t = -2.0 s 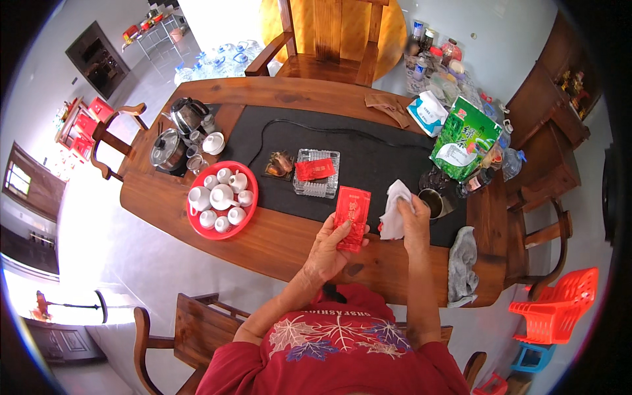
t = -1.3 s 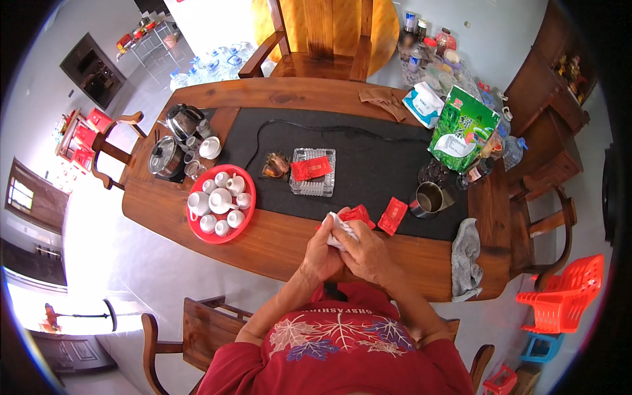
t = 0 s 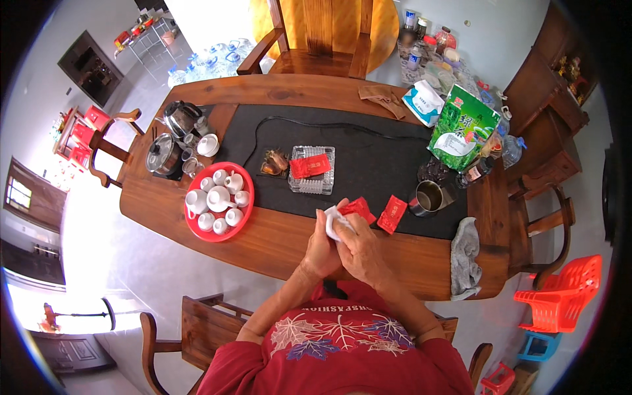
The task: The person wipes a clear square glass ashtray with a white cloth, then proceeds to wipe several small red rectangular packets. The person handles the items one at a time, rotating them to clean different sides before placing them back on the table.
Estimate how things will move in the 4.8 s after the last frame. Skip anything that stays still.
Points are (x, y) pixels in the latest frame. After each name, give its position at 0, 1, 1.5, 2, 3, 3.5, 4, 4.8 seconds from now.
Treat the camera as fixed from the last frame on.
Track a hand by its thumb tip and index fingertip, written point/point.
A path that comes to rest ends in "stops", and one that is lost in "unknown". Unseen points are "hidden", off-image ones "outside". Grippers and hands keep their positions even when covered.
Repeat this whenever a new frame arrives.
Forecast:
white cloth: (336, 222) (367, 251) (358, 217) (339, 229) (354, 240) (338, 244) (354, 225) (364, 207)
small red packet: (357, 211) (338, 212) (336, 222) (347, 208) (335, 212) (352, 217) (338, 234) (336, 206)
left hand: (318, 209)/(347, 201) (327, 211)/(337, 202) (334, 218)/(342, 210) (324, 208)/(343, 204) (316, 205)/(335, 194) (320, 210)/(344, 205) (336, 221)/(340, 215) (333, 216)/(340, 205)
right hand: (342, 241)/(335, 223) (368, 240)/(361, 227) (362, 220)/(360, 204) (340, 242)/(335, 226) (361, 240)/(351, 220) (336, 251)/(329, 233) (351, 227)/(343, 209) (369, 206)/(374, 186)

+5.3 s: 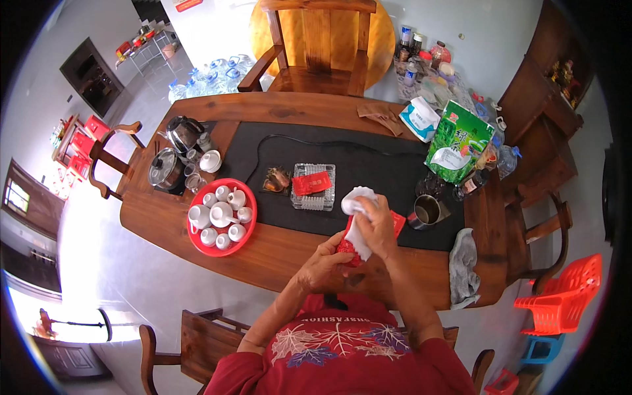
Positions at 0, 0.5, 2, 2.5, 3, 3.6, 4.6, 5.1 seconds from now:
white cloth: (357, 215) (338, 234) (321, 258) (335, 254) (356, 266) (338, 251) (349, 277) (356, 276)
small red packet: (349, 247) hidden (347, 251) (328, 262) (339, 256) (328, 259) (339, 255) (311, 187)
left hand: (351, 254)/(356, 233) (351, 261)/(355, 244) (318, 256)/(322, 257) (321, 256)/(323, 259) (322, 255)/(323, 258) (322, 256)/(323, 258) (322, 256)/(322, 258) (300, 206)/(299, 204)
right hand: (361, 214)/(357, 199) (347, 243)/(341, 228) (329, 265)/(318, 256) (342, 260)/(333, 250) (366, 277)/(357, 267) (340, 267)/(340, 249) (358, 286)/(347, 280) (363, 287)/(355, 281)

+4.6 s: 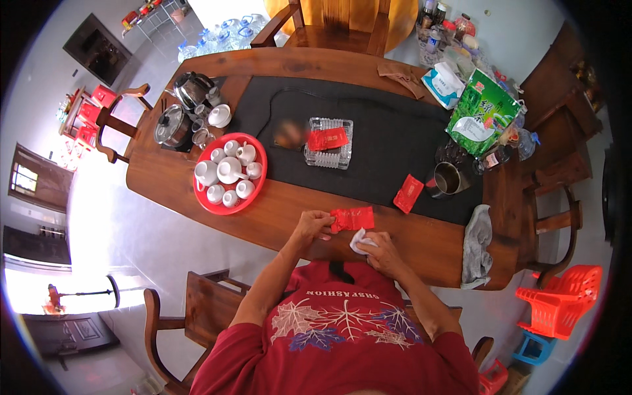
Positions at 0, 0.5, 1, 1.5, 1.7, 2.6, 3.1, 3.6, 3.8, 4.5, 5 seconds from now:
white cloth: (360, 242) (368, 242) (368, 243) (368, 241) (368, 241) (349, 218) (363, 207) (349, 225) (360, 213) (380, 205) (363, 209)
small red packet: (352, 218) (328, 142) (330, 139) stops
small red packet: (408, 194) (408, 194) (408, 194) (408, 194) (408, 194) (361, 204) (356, 224) (368, 207) (355, 226) (362, 217) (355, 217)
left hand: (334, 217)/(334, 219) (314, 162)/(313, 160) (317, 154)/(320, 153) (374, 186)/(372, 173) (395, 209)/(386, 201) (345, 234)/(342, 240) (346, 225)/(346, 234) stops
right hand: (370, 252)/(358, 246) (374, 254)/(366, 248) (372, 256)/(365, 247) (372, 255)/(364, 245) (371, 255)/(364, 245) (355, 228)/(349, 218) (370, 211)/(362, 204) (354, 233)/(346, 215) (365, 220)/(360, 203) (384, 201)/(381, 191) (368, 205)/(365, 193)

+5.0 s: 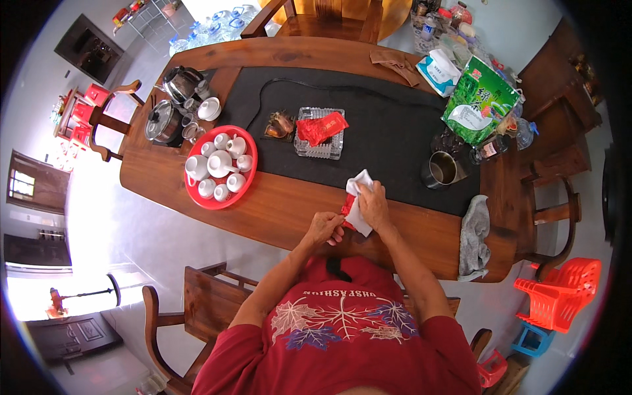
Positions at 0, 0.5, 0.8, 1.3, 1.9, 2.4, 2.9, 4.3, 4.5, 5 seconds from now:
white cloth: (357, 199) (353, 224) (351, 225) (370, 217) (352, 233) (336, 223) (330, 211) (354, 211) (371, 222) (344, 220)
small red packet: (349, 208) (358, 198) (360, 198) (332, 211) (329, 212) (326, 211) (316, 213) (334, 217) (337, 216) (332, 228)
left hand: (343, 215)/(342, 227) (342, 220)/(343, 226) (361, 191)/(359, 177) (325, 205)/(323, 203) (332, 211)/(327, 207) (323, 206)/(326, 208) (321, 203)/(325, 206) (326, 226)/(333, 215) (326, 228)/(335, 217) (332, 232)/(338, 223)
right hand: (362, 195)/(358, 184) (360, 234)/(353, 227) (360, 235)/(354, 227) (376, 213)/(374, 202) (355, 236)/(352, 227) (338, 230)/(329, 220) (335, 218)/(327, 212) (356, 209)/(349, 200) (372, 222)/(362, 214) (350, 229)/(341, 222)

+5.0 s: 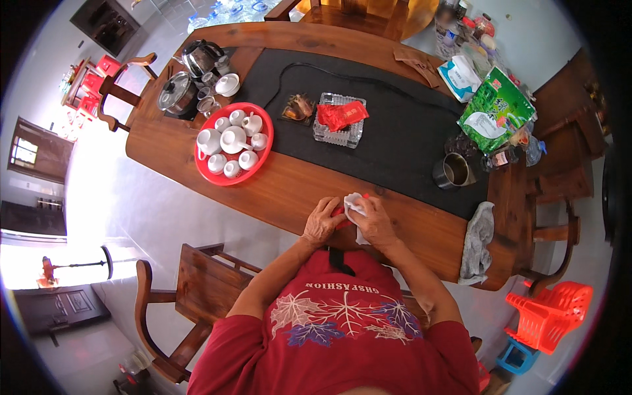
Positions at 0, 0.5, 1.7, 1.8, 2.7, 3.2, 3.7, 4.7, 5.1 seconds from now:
white cloth: (354, 209) (362, 204) (386, 207) (383, 201) (364, 200) (364, 187) (380, 167) (394, 174) (378, 175)
small red packet: (343, 215) (346, 210) (358, 200) (360, 199) (355, 176) (346, 175) (349, 170) (366, 181) (359, 186)
left hand: (340, 221)/(348, 212) (345, 221)/(352, 211) (363, 182)/(365, 184) (361, 179)/(366, 181) (347, 170)/(367, 169) (353, 173)/(366, 170) (361, 168)/(376, 165) (357, 170)/(372, 166) (360, 172)/(367, 164)
right hand: (359, 219)/(351, 212) (361, 210)/(359, 194) (385, 205)/(389, 189) (380, 203)/(383, 186) (363, 210)/(358, 197) (361, 203)/(356, 186) (371, 187)/(371, 164) (392, 170)/(396, 152) (377, 195)/(372, 177)

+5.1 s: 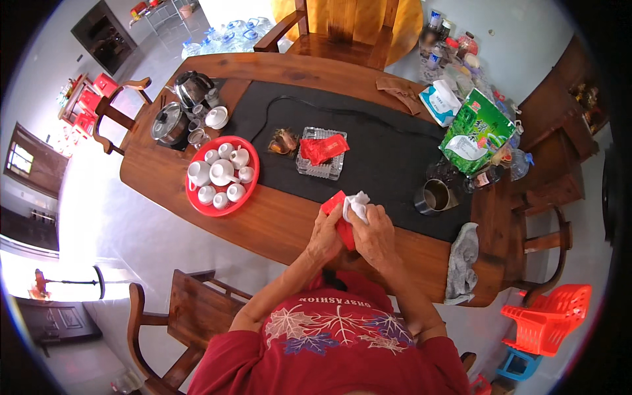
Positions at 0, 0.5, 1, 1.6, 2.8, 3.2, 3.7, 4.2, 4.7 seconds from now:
white cloth: (357, 206) (369, 230) (371, 225) (363, 224) (365, 235) (369, 227) (355, 189) (377, 200) (380, 213)
small red packet: (339, 217) (347, 223) (352, 235) (347, 228) (357, 215) (344, 212) (334, 216) (323, 149) (326, 151)
left hand: (339, 204)/(347, 196) (351, 214)/(351, 202) (360, 228)/(360, 218) (349, 234)/(349, 228) (350, 225)/(355, 209) (334, 206)/(336, 198) (335, 198)/(331, 200) (315, 146)/(312, 145) (315, 140)/(304, 127)
right hand: (356, 225)/(350, 208) (363, 209)/(357, 206) (363, 212)/(360, 208) (356, 227)/(356, 213) (368, 205)/(364, 206) (367, 205)/(367, 204) (348, 208)/(351, 187) (374, 204)/(374, 194) (376, 216)/(378, 205)

